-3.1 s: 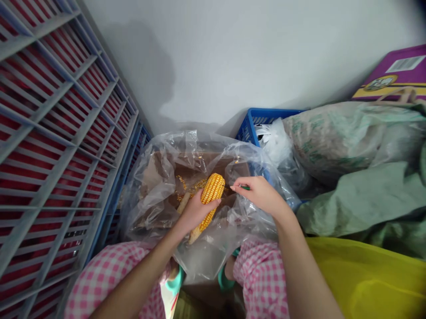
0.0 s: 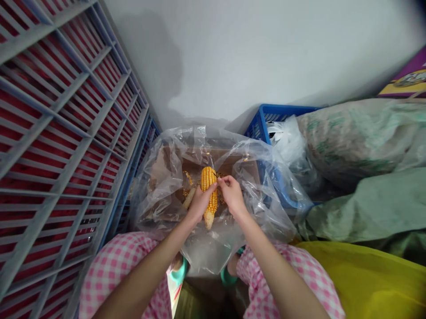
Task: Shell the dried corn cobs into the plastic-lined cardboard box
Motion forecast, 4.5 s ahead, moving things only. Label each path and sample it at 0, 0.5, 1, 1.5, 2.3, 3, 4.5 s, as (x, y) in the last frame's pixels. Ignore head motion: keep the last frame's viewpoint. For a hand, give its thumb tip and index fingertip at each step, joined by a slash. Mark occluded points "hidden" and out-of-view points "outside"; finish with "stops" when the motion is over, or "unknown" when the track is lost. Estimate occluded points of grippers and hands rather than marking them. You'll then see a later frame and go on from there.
small green-handled screwdriver: (220, 178) (236, 175) (241, 178) (232, 180) (239, 174) (245, 179) (242, 178)
left hand: (217, 183)/(216, 184) (218, 180)/(214, 179) (221, 184)/(217, 181) (220, 189)/(212, 185) (217, 180)/(215, 180) (225, 187)/(221, 190) (222, 184)/(222, 184)
right hand: (220, 179)/(216, 182) (232, 173)/(231, 177) (236, 176)/(234, 180) (231, 179)/(229, 183) (233, 172)/(233, 177) (238, 178)/(236, 183) (237, 177)/(235, 182)

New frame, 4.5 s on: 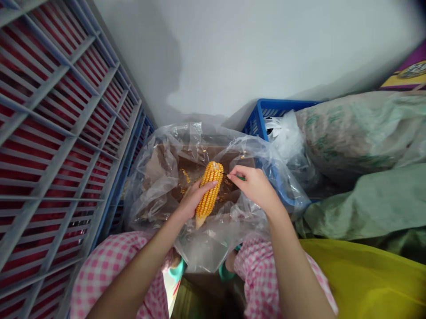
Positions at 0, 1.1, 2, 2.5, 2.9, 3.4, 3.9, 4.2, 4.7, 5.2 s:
small green-handled screwdriver: (237, 176) (240, 178) (243, 178) (245, 179) (245, 179) (241, 180) (223, 180) (227, 169) (228, 171) (232, 174)
left hand: (217, 183)/(217, 183) (218, 183)/(214, 178) (221, 185)/(216, 179) (220, 184)/(216, 179) (221, 185)/(217, 179) (224, 191)/(217, 185) (217, 187)/(211, 181) (217, 184)/(213, 178) (216, 182)/(215, 179) (210, 177)/(210, 177)
right hand: (232, 176)/(230, 181) (233, 177)/(231, 182) (235, 178)/(234, 183) (236, 178)/(236, 184) (236, 178)/(236, 184) (234, 181)/(233, 186) (222, 178)/(218, 182) (224, 169)/(221, 173) (225, 168)/(223, 178) (226, 171)/(225, 180)

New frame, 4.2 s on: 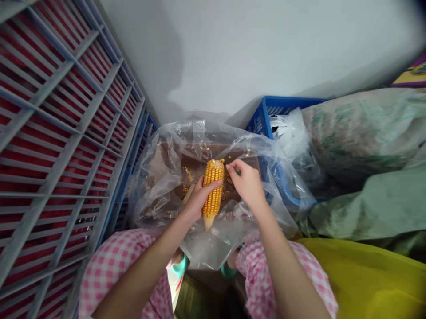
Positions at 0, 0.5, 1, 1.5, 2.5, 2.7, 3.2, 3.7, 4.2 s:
small green-handled screwdriver: (232, 167) (234, 169) (237, 173) (237, 177) (238, 176) (238, 177) (235, 176) (224, 175) (240, 177)
left hand: (222, 182)/(217, 176) (222, 181)/(219, 177) (216, 175)/(215, 175) (223, 181)/(217, 176) (223, 181)/(214, 177) (223, 181)/(214, 177) (220, 179)/(212, 177) (218, 179)/(209, 179) (225, 185)/(223, 177)
right hand: (229, 167)/(226, 171) (231, 167)/(229, 177) (232, 170)/(230, 179) (233, 174)/(229, 180) (232, 174)/(229, 182) (231, 174)/(228, 182) (229, 173)/(226, 181) (221, 173)/(219, 179) (234, 159)/(227, 156)

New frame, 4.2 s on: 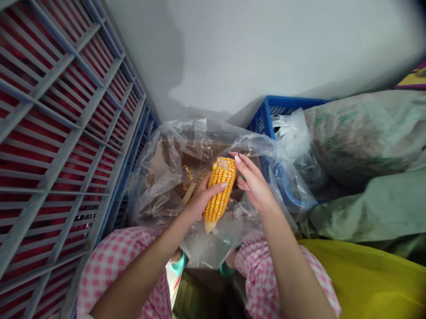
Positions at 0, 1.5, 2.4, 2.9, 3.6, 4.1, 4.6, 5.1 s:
dried yellow corn cob: (219, 191) (220, 193) (220, 194) (218, 193) (218, 190) (216, 184) stops
small green-handled screwdriver: (242, 176) (241, 178) (239, 174) (237, 174) (236, 176) (234, 170) (233, 171) (235, 175)
left hand: (227, 184)/(224, 176) (231, 189)/(227, 179) (232, 190)/(226, 182) (232, 192)/(222, 184) (231, 188)/(221, 180) (230, 190)/(215, 179) (228, 189)/(214, 178) (227, 187)/(211, 176)
right hand: (236, 158)/(229, 155) (231, 162)/(227, 165) (228, 166)/(226, 166) (226, 164)/(225, 167) (233, 159)/(223, 161) (225, 162)/(221, 164) (225, 163)/(221, 162) (225, 161)/(218, 157)

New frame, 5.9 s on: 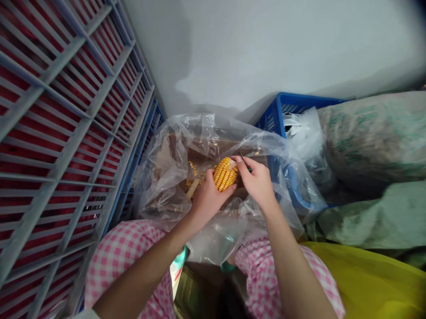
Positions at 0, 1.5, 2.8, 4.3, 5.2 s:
dried yellow corn cob: (222, 180) (217, 185) (213, 172) (213, 186) (218, 176)
small green-handled screwdriver: (248, 166) hidden (249, 174) (229, 170) (248, 177)
left hand: (233, 186)/(218, 175) (229, 177)/(217, 172) (223, 174)/(207, 164) (221, 175)/(210, 174) (226, 180)/(214, 171)
right hand: (236, 160)/(231, 157) (247, 154)/(236, 153) (240, 172)/(234, 179) (228, 170)/(223, 175) (241, 176)/(239, 183)

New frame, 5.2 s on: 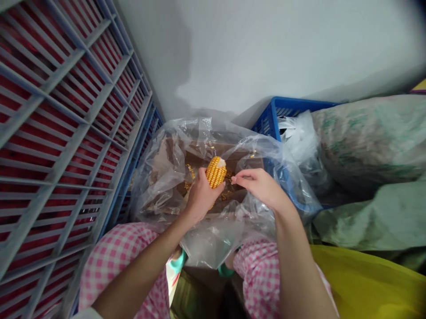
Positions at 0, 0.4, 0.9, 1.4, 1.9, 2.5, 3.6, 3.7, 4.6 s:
dried yellow corn cob: (214, 178) (213, 177) (213, 177) (213, 176) (214, 178) (205, 179) (210, 186) stops
small green-handled screwdriver: (242, 179) (242, 178) (242, 178) (241, 178) (241, 179) (218, 182) (222, 176) (221, 176) (239, 176)
left hand: (222, 183)/(210, 174) (221, 181)/(209, 172) (222, 181)/(208, 171) (221, 181)/(208, 171) (221, 183)/(209, 173) (212, 180)/(202, 174) (220, 186)/(206, 173) (219, 186)/(205, 173) (219, 193)/(210, 172)
right hand: (236, 178)/(233, 185) (234, 178)/(231, 185) (234, 178)/(232, 185) (233, 178)/(231, 185) (232, 179)/(231, 187) (216, 183)/(215, 185) (220, 178)/(218, 181) (221, 177)/(219, 179) (232, 176)/(237, 183)

